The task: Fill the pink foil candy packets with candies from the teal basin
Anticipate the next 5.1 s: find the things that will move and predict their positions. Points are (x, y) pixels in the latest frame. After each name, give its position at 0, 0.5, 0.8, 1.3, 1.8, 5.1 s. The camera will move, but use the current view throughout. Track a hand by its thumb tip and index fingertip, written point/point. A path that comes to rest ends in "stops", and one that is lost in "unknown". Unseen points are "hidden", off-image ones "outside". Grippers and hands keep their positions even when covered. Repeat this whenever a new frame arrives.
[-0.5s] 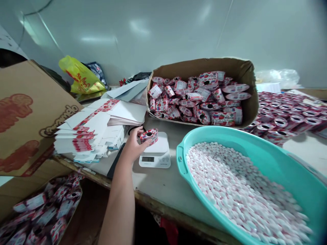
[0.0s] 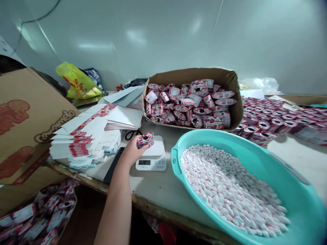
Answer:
left hand: (148, 145)/(144, 137) (144, 141)/(139, 132) (132, 134)/(131, 130) (131, 134)/(130, 131) (129, 134)/(129, 133) (148, 144)/(144, 134)

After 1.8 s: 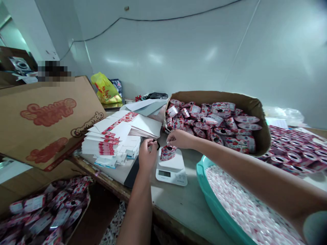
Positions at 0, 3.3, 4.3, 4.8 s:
pink foil candy packet: (168, 152) (169, 153) outside outside
pink foil candy packet: hidden hidden (216, 121) (218, 146)
left hand: (155, 142)/(154, 141) (173, 155)/(168, 144) (209, 123)/(216, 116) (227, 154)/(214, 149)
right hand: (169, 144)/(168, 145) (251, 196)/(235, 166) outside outside

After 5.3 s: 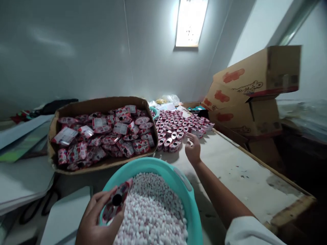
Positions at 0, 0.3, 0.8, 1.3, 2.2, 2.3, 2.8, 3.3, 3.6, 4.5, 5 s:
pink foil candy packet: (117, 201) (116, 202) (129, 207) (135, 212) (132, 207) (133, 205) (134, 209) (133, 208) (134, 206) (135, 208) (135, 210)
handful of pale pink candies: hidden hidden hidden hidden hidden hidden hidden (141, 200) (141, 200) (158, 199) (158, 202)
left hand: (121, 203)/(115, 194) (124, 204)/(116, 191) (125, 217)/(131, 192) (132, 223)/(140, 201) (131, 214)/(136, 192) (131, 215)/(138, 192) (131, 219)/(139, 195) (135, 216)/(138, 198) (134, 215)/(138, 198) (133, 219)/(140, 196) (133, 220)/(140, 197)
right hand: (185, 141)/(180, 136) (163, 236)/(144, 213) outside/(146, 238) (142, 219)/(139, 208) outside/(151, 232) outside/(155, 239) (155, 235)/(148, 220) (137, 217)/(133, 204) (134, 217)/(130, 203) (149, 202)/(146, 201) (150, 205)/(145, 205)

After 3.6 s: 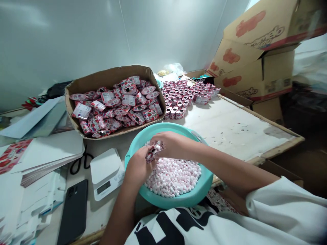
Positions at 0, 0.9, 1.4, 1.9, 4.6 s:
handful of pale pink candies: (159, 145) (172, 146) (172, 147) (171, 148) hidden
right hand: (156, 155)/(151, 148) (165, 148)/(163, 148) (166, 150)/(162, 150) (166, 151)/(161, 152) unknown

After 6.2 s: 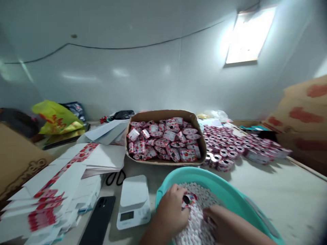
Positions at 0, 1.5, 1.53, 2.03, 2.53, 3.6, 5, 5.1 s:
pink foil candy packet: (188, 200) (184, 190) (183, 191) (181, 190) (183, 192) (185, 199) (184, 196) (183, 194)
left hand: (185, 209)/(189, 192) (188, 199)/(188, 192) (188, 199)/(187, 193) (184, 195)/(184, 185) (187, 198)/(184, 182) (185, 206)/(188, 194) (187, 200)/(187, 191) (187, 200)/(186, 189)
right hand: (213, 229)/(205, 223) (197, 188)/(188, 181) (197, 194)/(188, 187) unknown

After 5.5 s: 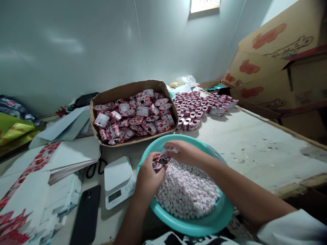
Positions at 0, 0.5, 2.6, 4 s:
pink foil candy packet: (160, 162) (163, 160) (197, 123) hidden
left hand: (163, 166)/(160, 154) (163, 162)/(155, 149) (168, 163)/(165, 159) (152, 150)/(152, 142)

